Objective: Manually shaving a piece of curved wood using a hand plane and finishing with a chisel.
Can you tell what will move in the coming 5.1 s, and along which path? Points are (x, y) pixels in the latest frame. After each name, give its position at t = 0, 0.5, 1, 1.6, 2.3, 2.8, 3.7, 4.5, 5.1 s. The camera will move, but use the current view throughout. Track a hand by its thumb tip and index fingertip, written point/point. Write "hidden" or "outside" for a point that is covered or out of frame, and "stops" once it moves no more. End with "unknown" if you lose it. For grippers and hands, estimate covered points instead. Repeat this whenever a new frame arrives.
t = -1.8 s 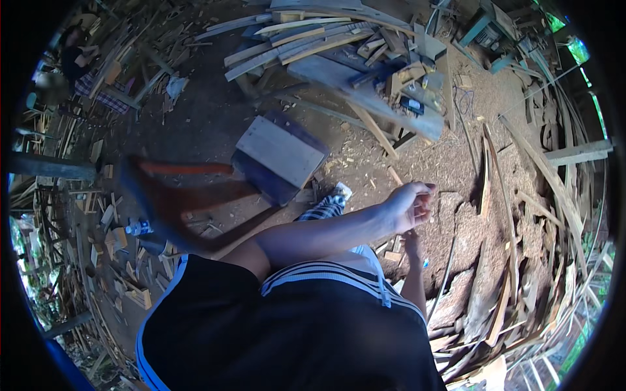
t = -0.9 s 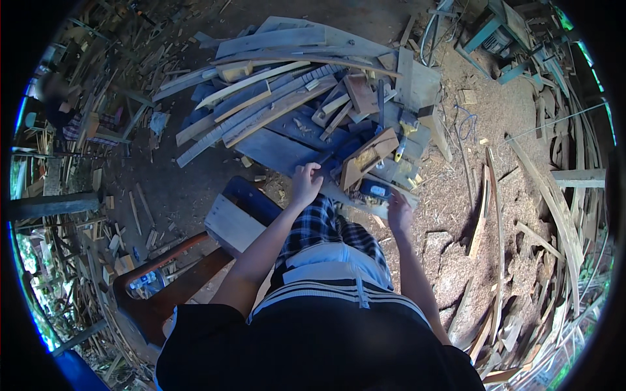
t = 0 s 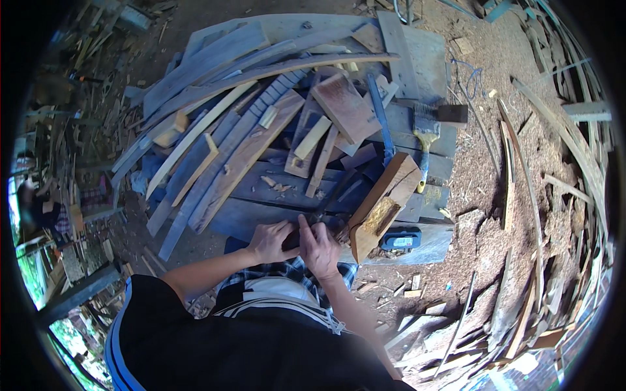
wooden-handled chisel: (313, 217) (315, 216) (314, 209) (316, 199) (302, 213) (203, 238) (211, 253) (227, 263) (228, 263)
wooden block with carved mortise: (384, 205) (384, 205) (384, 205) (384, 205) (378, 218) (285, 212) (278, 203) (285, 205) (285, 205)
short wide grey plank: (192, 169) (192, 169) (192, 169) (192, 169) (192, 169) (192, 169) (192, 169) (193, 169) (327, 198)
left hand: (300, 248)/(292, 230) (302, 247)/(294, 229) (309, 232)/(304, 207) (310, 213)/(303, 198) (303, 225)/(294, 207) (217, 243)/(204, 232) (224, 249)/(212, 246) (240, 268)/(231, 269) (243, 266)/(234, 268)
right hand: (305, 236)/(303, 216) (306, 228)/(306, 212) (311, 217)/(315, 204) (371, 203)/(404, 197) (354, 241)/(388, 242) (296, 242)/(300, 222) (278, 224)/(277, 207) (231, 177)/(212, 142) (336, 220)/(357, 196)

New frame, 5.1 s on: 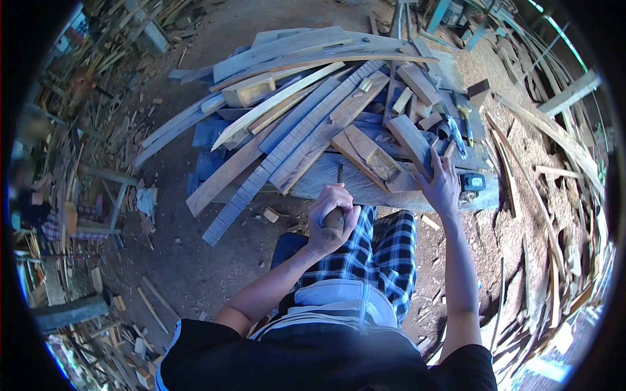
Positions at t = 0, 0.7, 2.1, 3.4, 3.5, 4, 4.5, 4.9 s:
wooden-handled chisel: (335, 210) (312, 205) (305, 171) (376, 155) (333, 172) (325, 178) (324, 176) (319, 133)
wooden block with carved mortise: (374, 161) (374, 161) (374, 161) (374, 161) (370, 168) (358, 177) (356, 170) (373, 169)
long thick wooden stick: (329, 130) (329, 130) (430, 178) (418, 187) (421, 187) (412, 176) (423, 166) (424, 184)
left hand: (359, 207)/(348, 210) (334, 190)/(331, 199) (263, 127)/(272, 154) (397, 166)/(398, 147) (362, 193)/(381, 173) (351, 190)/(359, 160) (352, 182)/(355, 152) (335, 102)/(327, 110)
right hand: (418, 175)/(434, 148) (370, 172)/(366, 150) (427, 226)/(437, 202) (414, 216)/(421, 202) (416, 217)/(421, 205) (416, 208)/(425, 190) (423, 185)/(434, 176) (418, 210)/(427, 201)

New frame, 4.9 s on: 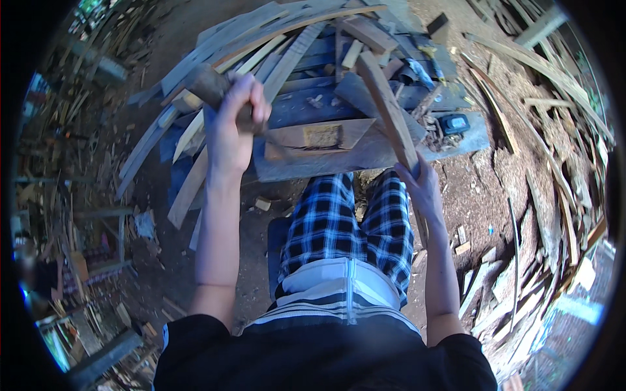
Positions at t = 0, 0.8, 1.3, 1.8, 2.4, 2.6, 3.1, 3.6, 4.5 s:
wooden-handled chisel: (245, 117) (258, 98) (265, 96) (306, 84) (301, 89) (295, 90) (247, 121) (265, 120) (282, 86)
long thick wooden stick: (400, 137) (383, 143) (378, 144) (381, 96) (344, 71) (339, 72) (382, 120) (381, 141) (380, 143)
left hand: (249, 80)/(248, 91) (204, 90)/(254, 67) (257, 65)/(269, 83) (331, 77)/(322, 87) (321, 73)/(313, 71) (317, 73)/(311, 72) (213, 93)/(225, 105) (268, 105)/(256, 110) (296, 55)/(295, 74)
right hand: (397, 166)/(406, 154) (388, 181)/(397, 161) (383, 181)/(392, 161) (389, 150)/(399, 114) (388, 94)/(346, 44) (388, 99)/(351, 40) (384, 159)/(393, 122) (380, 174)/(393, 147) (379, 176)/(392, 148)

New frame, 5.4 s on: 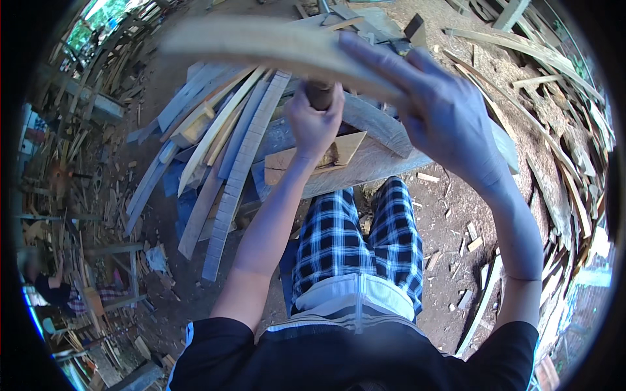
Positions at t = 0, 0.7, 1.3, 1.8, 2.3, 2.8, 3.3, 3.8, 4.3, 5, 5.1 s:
wooden-handled chisel: (320, 99) (273, 110) (283, 108) (320, 96) (319, 101) (274, 116) (302, 93) (335, 92) (329, 84) (279, 115) (286, 107)
long thick wooden stick: (347, 65) (359, 68) (380, 94) (354, 71) (343, 42) (379, 83) (386, 90) (360, 71) (421, 66) (398, 96) (394, 89)
left hand: (339, 87)/(324, 80) (270, 75)/(265, 81) (286, 76)/(284, 94) (340, 79)/(324, 75) (345, 95)/(326, 83) (259, 79)/(260, 95) (320, 71)/(313, 79) (358, 76)/(348, 70) (351, 81)/(343, 72) (278, 77)/(275, 93) (292, 74)/(287, 91)
right hand: (410, 94)/(364, 39) (391, 118)/(376, 55) (386, 153)/(405, 98) (403, 120)/(388, 49) (408, 105)/(383, 23) (409, 146)/(406, 73) (415, 149)/(409, 84) (414, 102)/(391, 41) (416, 98)/(394, 27) (425, 148)/(419, 84) (422, 145)/(415, 80)

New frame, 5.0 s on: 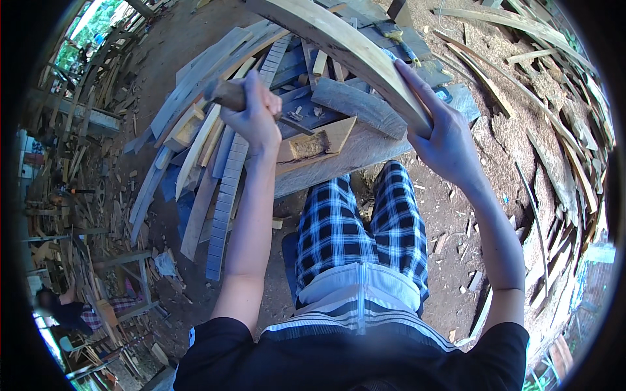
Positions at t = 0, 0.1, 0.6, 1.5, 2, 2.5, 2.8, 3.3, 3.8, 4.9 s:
wooden-handled chisel: (262, 109) (267, 101) (282, 104) (303, 88) (246, 134) (306, 87) (376, 120) (369, 123) (371, 123) (380, 116)
long thick wooden stick: (379, 76) (374, 70) (333, 53) (349, 41) (386, 89) (394, 88) (426, 88) (453, 74) (436, 71) (476, 125)
left hand: (257, 73)/(256, 88) (270, 68)/(267, 85) (302, 81)/(297, 95) (323, 80)/(306, 72) (220, 99)/(225, 117) (336, 75)/(313, 68) (414, 114)/(398, 101) (414, 116)/(400, 103) (410, 115)/(399, 101) (414, 109)/(407, 101)
right hand: (414, 128)/(399, 61) (411, 125)/(394, 57) (392, 113)/(368, 36) (389, 98)/(344, 32) (410, 141)/(394, 73) (413, 149)/(410, 88) (423, 145)/(428, 90) (438, 139)/(449, 94) (432, 146)/(441, 98) (463, 138)/(477, 95)

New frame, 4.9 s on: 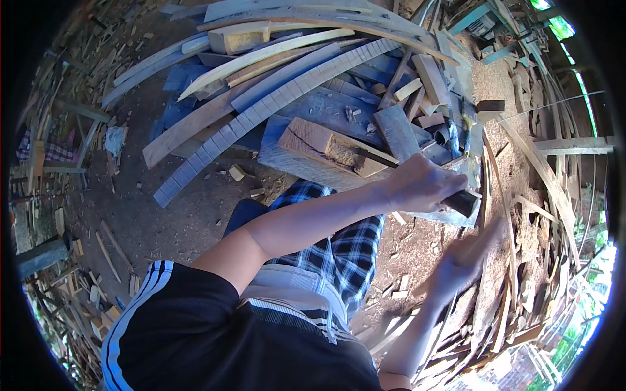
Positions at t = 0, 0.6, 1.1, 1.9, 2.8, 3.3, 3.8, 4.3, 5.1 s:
wooden-handled chisel: (421, 179) (427, 179) (395, 89) (418, 176) (423, 178) (404, 133) (400, 142) (408, 195) (411, 186)
long thick wooden stick: (479, 246) (503, 227) (477, 212) (512, 249) (485, 201) (483, 207) (484, 217) (482, 218) (501, 225)
left hand: (448, 197)/(450, 189) (446, 193)/(451, 179) (432, 98)/(419, 89) (448, 200)/(447, 181) (446, 193)/(451, 180) (440, 143)/(431, 130) (446, 156)/(433, 143) (446, 218)/(436, 202) (454, 201)/(436, 189)
right hand: (462, 246)/(498, 230) (439, 246)/(481, 231) (452, 240)/(473, 219) (464, 254)/(489, 230) (442, 249)/(493, 234) (437, 251)/(478, 235) (447, 250)/(480, 232) (450, 247)/(481, 231) (464, 247)/(495, 220)

